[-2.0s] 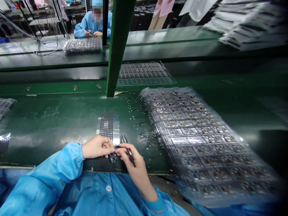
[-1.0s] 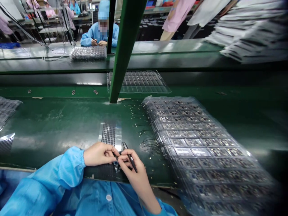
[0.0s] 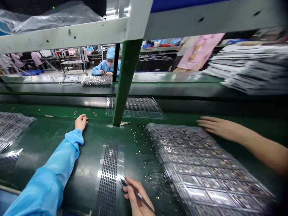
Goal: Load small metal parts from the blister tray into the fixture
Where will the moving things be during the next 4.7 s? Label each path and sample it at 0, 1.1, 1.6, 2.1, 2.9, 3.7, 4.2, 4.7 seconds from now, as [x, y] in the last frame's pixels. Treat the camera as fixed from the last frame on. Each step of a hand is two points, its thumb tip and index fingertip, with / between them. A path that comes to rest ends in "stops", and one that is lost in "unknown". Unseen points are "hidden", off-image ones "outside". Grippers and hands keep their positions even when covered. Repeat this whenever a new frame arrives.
black tweezers: [137, 194] hidden hidden [143, 198] [132, 185] [134, 185] stops
small circuit board with metal parts: hidden hidden hidden outside hidden [117, 181] [118, 182] [118, 185]
left hand: [86, 117]/[86, 115] outside outside [248, 214]/outside [121, 180]/[120, 178] [120, 175]/[120, 175] [120, 174]/[120, 174] [119, 178]/[119, 179]

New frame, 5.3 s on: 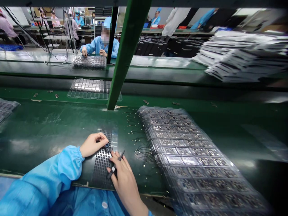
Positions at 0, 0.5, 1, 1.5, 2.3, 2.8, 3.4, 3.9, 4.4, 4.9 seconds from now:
black tweezers: [116, 165] [138, 160] [130, 168] [129, 168] [131, 167] [129, 166] stops
small circuit board with metal parts: [108, 147] [107, 154] [108, 167] stops
left hand: [108, 141]/[107, 143] [111, 148]/[108, 149] [110, 160]/[109, 163] stops
right hand: [111, 167]/[108, 158] [137, 156]/[129, 150] [120, 162]/[123, 167] [119, 163]/[123, 169] [124, 161]/[127, 166] [123, 161]/[126, 164] stops

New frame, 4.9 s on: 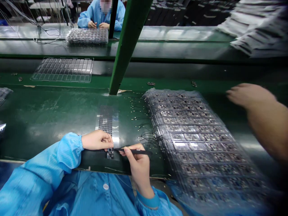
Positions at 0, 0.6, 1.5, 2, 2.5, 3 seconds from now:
black tweezers: [131, 151] [131, 151] [129, 148] [130, 147] [129, 146] [136, 148]
small circuit board with metal parts: [110, 153] [110, 154] [113, 151] [113, 151] [113, 152] [102, 122]
left hand: [114, 147]/[111, 148] [114, 148]/[112, 148] [115, 145]/[113, 145] [113, 146]/[116, 145] [113, 149]/[116, 146] [103, 115]/[103, 115]
right hand: [124, 147]/[126, 150] [124, 147]/[126, 150] [121, 147]/[119, 144] [117, 147]/[120, 145] [117, 147]/[120, 145] [134, 144]/[128, 135]

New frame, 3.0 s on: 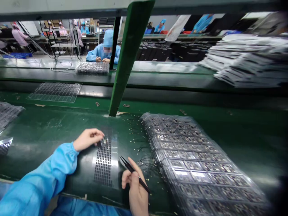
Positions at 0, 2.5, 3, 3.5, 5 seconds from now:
black tweezers: [135, 175] hidden hidden hidden [129, 175]
small circuit board with metal parts: [102, 143] hidden hidden [99, 102] [99, 102]
small circuit board with metal parts: hidden hidden hidden [220, 204] [115, 169]
left hand: [103, 136]/[104, 136] outside/[241, 215] [259, 212]/[253, 210] [216, 201]/[217, 199] [116, 166]/[116, 167]

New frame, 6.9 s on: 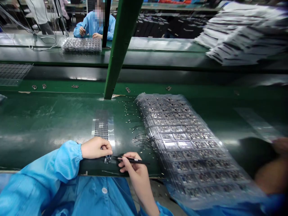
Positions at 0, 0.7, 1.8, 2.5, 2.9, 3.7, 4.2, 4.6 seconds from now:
black tweezers: [130, 160] [128, 158] [129, 157] [129, 156] [129, 156] [129, 155] [134, 154] [127, 150]
small circuit board with metal parts: [108, 158] hidden [107, 156] [108, 156] [108, 156] [108, 156] [109, 153] [110, 153]
right hand: [123, 157]/[122, 156] [117, 154]/[120, 158] [123, 151]/[124, 156] [122, 150]/[123, 154] [122, 150]/[124, 154] [121, 150]/[124, 153] [131, 150]/[124, 144] [113, 151]/[117, 148]

